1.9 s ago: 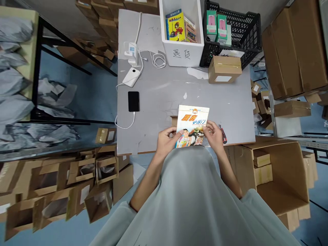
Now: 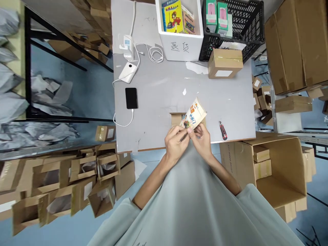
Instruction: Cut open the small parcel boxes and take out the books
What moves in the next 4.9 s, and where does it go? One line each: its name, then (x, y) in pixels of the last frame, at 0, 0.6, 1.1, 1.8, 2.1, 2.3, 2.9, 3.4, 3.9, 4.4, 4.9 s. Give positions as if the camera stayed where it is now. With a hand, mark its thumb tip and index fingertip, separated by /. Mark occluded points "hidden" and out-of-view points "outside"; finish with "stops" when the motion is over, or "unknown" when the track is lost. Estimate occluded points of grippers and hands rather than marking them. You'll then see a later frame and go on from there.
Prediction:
colorful paperback cookbook: (193, 116) (193, 128) (193, 128) (190, 126) (190, 129) (189, 123) (191, 129) (188, 123) (191, 115) (195, 123) (192, 118)
left hand: (189, 130)/(192, 132) (181, 128)/(181, 128) (177, 127)/(178, 126) (178, 129)/(174, 118) (176, 128)/(177, 124) (176, 125)/(175, 128) (170, 121)/(176, 128) (180, 128)/(169, 124) (193, 134)/(184, 122) (182, 131)/(180, 132) (192, 136)/(194, 136)
right hand: (186, 129)/(189, 124) (202, 129)/(197, 124) (201, 129)/(202, 128) (204, 127)/(207, 116) (205, 125)/(201, 123) (201, 126)/(201, 128) (207, 122)/(201, 128) (200, 125)/(199, 122) (190, 125)/(193, 127) (199, 126)/(199, 126) (190, 130)/(189, 128)

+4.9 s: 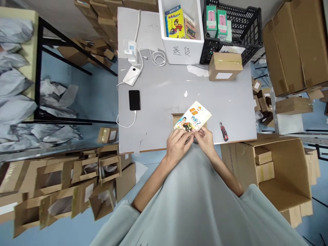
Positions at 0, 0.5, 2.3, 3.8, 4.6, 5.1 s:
colorful paperback cookbook: (193, 118) (193, 124) (182, 28) stops
opened small cardboard box: (177, 119) (177, 119) (189, 121) outside outside outside
left hand: (193, 135)/(195, 135) (184, 128)/(182, 124) (175, 120)/(175, 125) outside outside outside
right hand: (191, 129)/(191, 128) (204, 125)/(200, 122) (205, 125)/(202, 123) (18, 240)/(49, 214) outside outside

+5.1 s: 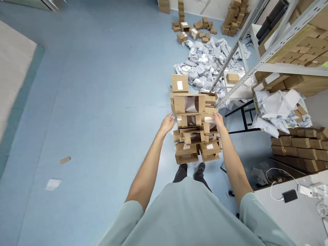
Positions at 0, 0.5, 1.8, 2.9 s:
left hand: (175, 117)/(174, 113) (197, 169)/(196, 168) outside outside
right hand: (213, 110)/(211, 112) (216, 158)/(214, 160) outside outside

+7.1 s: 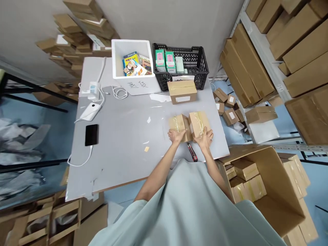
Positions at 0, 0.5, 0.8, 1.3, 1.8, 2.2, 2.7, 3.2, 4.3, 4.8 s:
smaller taped parcel box: (179, 128) (181, 127) (181, 128) (181, 128) (173, 131) stops
taped parcel box: (199, 124) (197, 126) (197, 126) (197, 124) (190, 125) (190, 125) (190, 126) (190, 126) (181, 128) (181, 128)
left hand: (187, 130)/(173, 129) (184, 134)/(173, 128) (183, 135)/(173, 128) (182, 135)/(173, 129) (175, 138)/(165, 131) (175, 138)/(166, 131) (175, 138)/(165, 131) (175, 138)/(165, 131) (212, 170)/(216, 162) (232, 182)/(234, 180)
right hand: (195, 138)/(206, 127) (194, 137)/(203, 128) (192, 137)/(203, 128) (190, 139)/(203, 127) (182, 140)/(195, 128) (182, 139)/(196, 128) (182, 139)/(196, 128) (182, 140)/(195, 128) (221, 188)/(228, 187) (237, 194)/(237, 193)

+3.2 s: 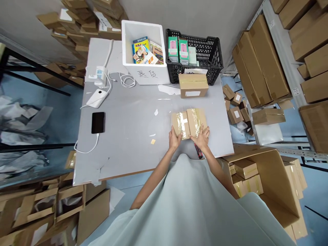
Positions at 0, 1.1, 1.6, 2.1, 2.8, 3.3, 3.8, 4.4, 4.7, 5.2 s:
taped parcel box: (197, 122) (188, 123) stops
taped parcel box: hidden (236, 198) (236, 198) (236, 198) (226, 195) (239, 200) (263, 193) (207, 167) (143, 173) (129, 153)
taped parcel box: hidden (242, 193) (242, 193) (242, 193) (236, 190) (249, 193) (276, 183) (216, 135) (158, 140) (159, 137)
left hand: (182, 133)/(172, 125) (218, 168)/(222, 160) (235, 181)/(236, 178) (233, 186)/(233, 184) (228, 188)/(226, 181) (237, 191)/(236, 187) (262, 176)/(255, 175) (192, 139)/(186, 141) (129, 133)/(131, 136) (138, 122)/(137, 127)
right hand: (190, 135)/(203, 124) (225, 185)/(231, 184) (237, 191)/(238, 190) (239, 202)/(239, 205) (233, 202)/(234, 204) unknown

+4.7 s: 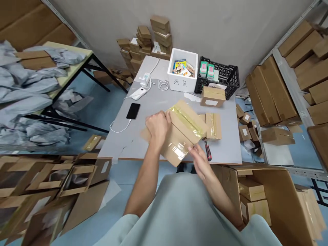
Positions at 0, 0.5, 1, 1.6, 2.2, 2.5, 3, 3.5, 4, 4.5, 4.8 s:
smaller taped parcel box: (202, 120) (202, 120) (202, 120) (202, 120) (202, 120) (202, 120) (196, 125) (194, 124) (194, 111) stops
taped parcel box: (213, 126) (213, 126) (213, 126) (213, 126) (213, 126) (213, 126) (211, 126) (210, 122) (209, 111) stops
taped parcel box: (172, 145) (159, 131) (163, 125) (164, 124) (166, 102) (168, 96) stops
taped parcel box: (188, 122) (183, 126) (182, 125) (181, 125) (182, 104) (184, 98) stops
left hand: (168, 112)/(165, 118) (169, 111)/(166, 116) (176, 113)/(175, 116) (167, 142)/(170, 131) (166, 116)/(171, 111) (172, 109)/(173, 104) (196, 122)/(192, 115) (193, 134)/(190, 131) (192, 119)/(190, 116) unknown
right hand: (188, 147)/(189, 144) (174, 142)/(176, 145) (174, 133)/(174, 137) (182, 140)/(190, 138) (180, 119)/(185, 112) (187, 108)/(191, 103) (216, 119)/(221, 120) (212, 131)/(213, 132) (214, 115)/(216, 118) (213, 99)/(220, 102) (216, 99)/(219, 101)

